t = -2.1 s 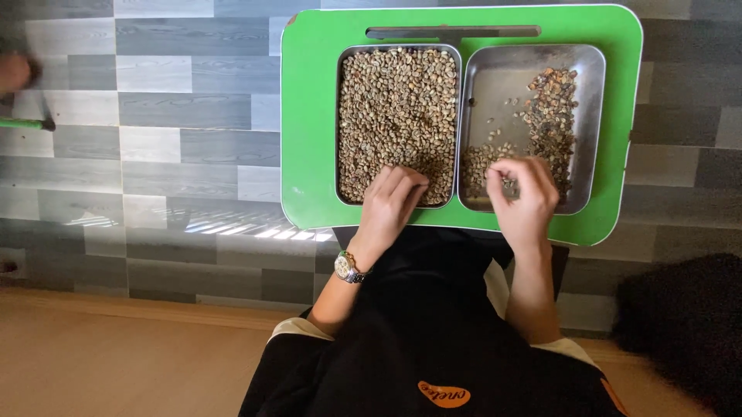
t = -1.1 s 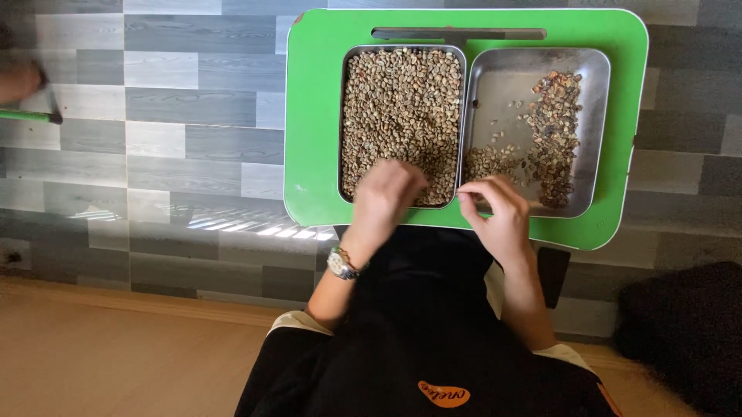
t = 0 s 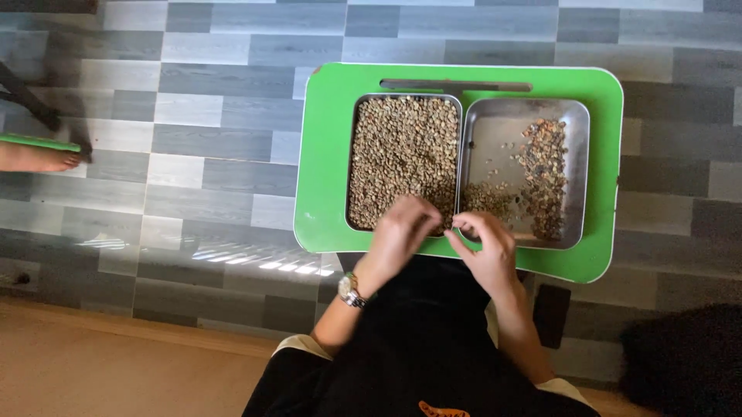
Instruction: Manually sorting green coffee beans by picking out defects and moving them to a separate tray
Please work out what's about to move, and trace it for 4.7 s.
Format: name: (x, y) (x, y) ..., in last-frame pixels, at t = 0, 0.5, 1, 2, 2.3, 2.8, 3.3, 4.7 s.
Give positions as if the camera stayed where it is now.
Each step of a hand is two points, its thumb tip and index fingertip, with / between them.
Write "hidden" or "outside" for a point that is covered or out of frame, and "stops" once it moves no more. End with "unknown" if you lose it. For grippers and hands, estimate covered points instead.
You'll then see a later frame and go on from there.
green coffee bean: (442, 220) (457, 223) hidden hidden hidden hidden hidden hidden
left hand: (438, 219)/(437, 219) (458, 229)/(455, 225) (430, 207)/(426, 199) (423, 209)/(419, 206) (430, 222)/(422, 221) (436, 229)/(435, 227) (421, 220)/(420, 213) (416, 205)/(414, 204)
right hand: (451, 226)/(456, 218) (458, 224)/(457, 221) (468, 218)/(474, 221) (465, 216)/(472, 219) (435, 224)/(443, 223) (441, 227)/(449, 226) (503, 206)/(504, 202) (474, 219)/(470, 218)

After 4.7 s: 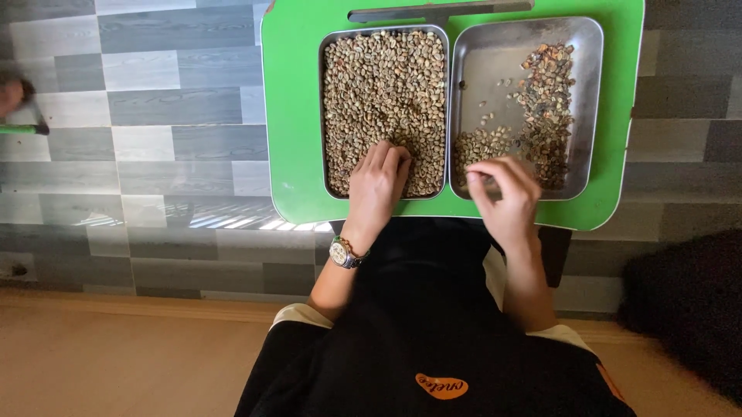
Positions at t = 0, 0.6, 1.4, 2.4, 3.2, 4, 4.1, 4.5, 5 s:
left hand: (407, 157)/(404, 157) (434, 184)/(429, 185) (426, 155)/(424, 156) (428, 155)/(429, 148) (461, 170)/(451, 170) (436, 145)/(433, 137) (436, 144)/(432, 139) (429, 148)/(429, 136) (460, 171)/(453, 164)
right hand: (474, 168)/(469, 167) (441, 182)/(440, 180) (476, 165)/(476, 164) (468, 164)/(468, 163) (462, 161)/(457, 166) (477, 148)/(478, 149) (476, 148)/(478, 149) (473, 154)/(478, 147) (470, 160)/(474, 150)

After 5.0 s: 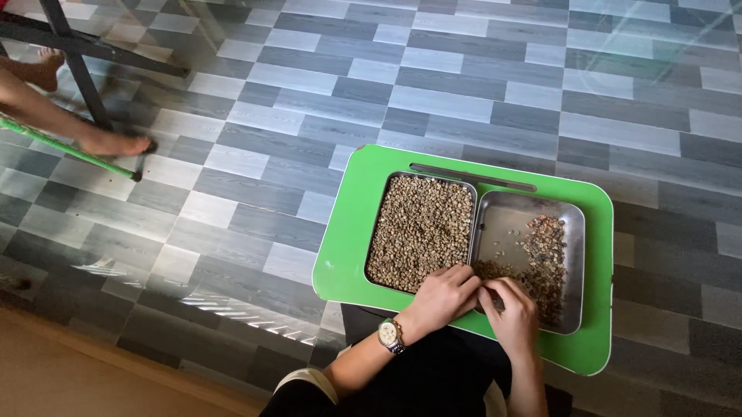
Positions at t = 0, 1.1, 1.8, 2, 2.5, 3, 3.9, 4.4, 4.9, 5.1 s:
left hand: (477, 292)/(472, 285) (447, 270)/(444, 264) (457, 283)/(452, 273) (459, 285)/(456, 276) (456, 283)/(451, 276) (384, 245)/(385, 237) (396, 245)/(393, 241) (395, 246)/(396, 235) (396, 246)/(398, 239) (396, 244)/(401, 241)
right hand: (482, 291)/(486, 284) (483, 287)/(487, 282) (468, 285)/(471, 279) (457, 287)/(461, 281) (466, 287)/(470, 288) (489, 283)/(494, 286) (486, 284)/(490, 286) stops

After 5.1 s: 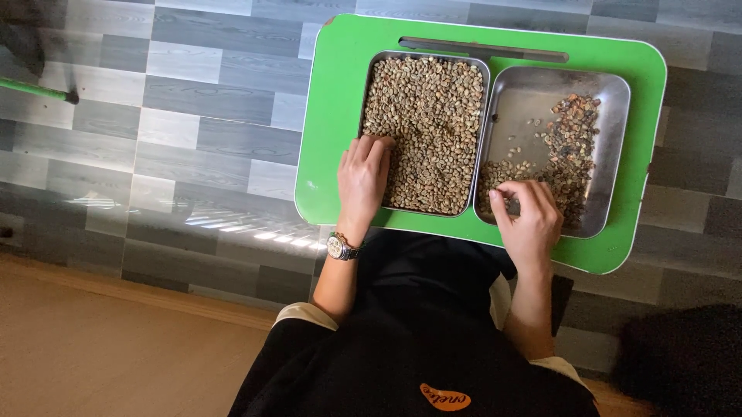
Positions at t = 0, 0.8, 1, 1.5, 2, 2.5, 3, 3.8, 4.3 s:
left hand: (389, 149)/(394, 145) (444, 186)/(445, 186) (469, 202)/(468, 200) (471, 204)/(468, 207) (473, 203)/(467, 211) (473, 206)/(469, 208) (474, 207)/(473, 206) (411, 163)/(412, 154) (431, 175)/(430, 175)
right hand: (494, 190)/(501, 191) (484, 198)/(485, 198) (470, 204)/(471, 205) (481, 202)/(479, 204) (479, 207)/(484, 202) (473, 204)/(474, 205) (477, 205)/(477, 206) (496, 196)/(497, 198) (483, 197)/(488, 197)

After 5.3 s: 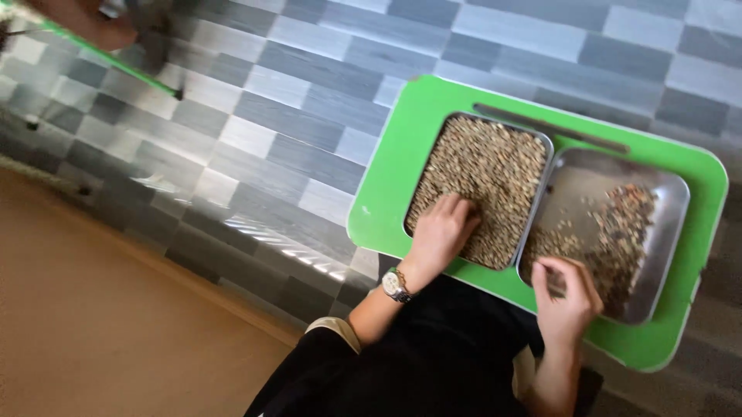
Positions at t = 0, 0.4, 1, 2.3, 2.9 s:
left hand: (477, 218)/(468, 211) (461, 215)/(464, 203) (488, 232)/(480, 226) (491, 235)/(486, 226) (483, 229)/(486, 223)

